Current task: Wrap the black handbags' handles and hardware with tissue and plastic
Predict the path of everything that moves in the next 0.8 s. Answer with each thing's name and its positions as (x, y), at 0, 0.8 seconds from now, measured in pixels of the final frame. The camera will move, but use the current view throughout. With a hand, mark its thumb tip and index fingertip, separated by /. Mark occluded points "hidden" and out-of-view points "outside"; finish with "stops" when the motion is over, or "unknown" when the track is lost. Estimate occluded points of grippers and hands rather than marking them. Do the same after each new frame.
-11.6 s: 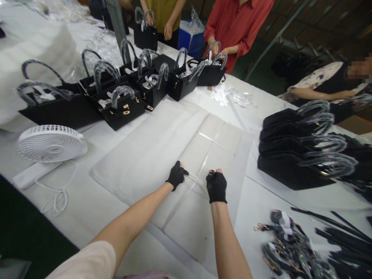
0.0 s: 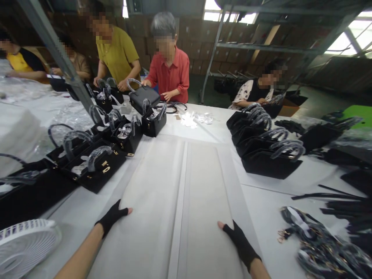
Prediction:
stack of white tissue paper: (177, 209) (171, 205)
left hand: (132, 208)/(130, 198) (133, 199)/(127, 193)
right hand: (223, 221)/(225, 218) (208, 213)/(209, 210)

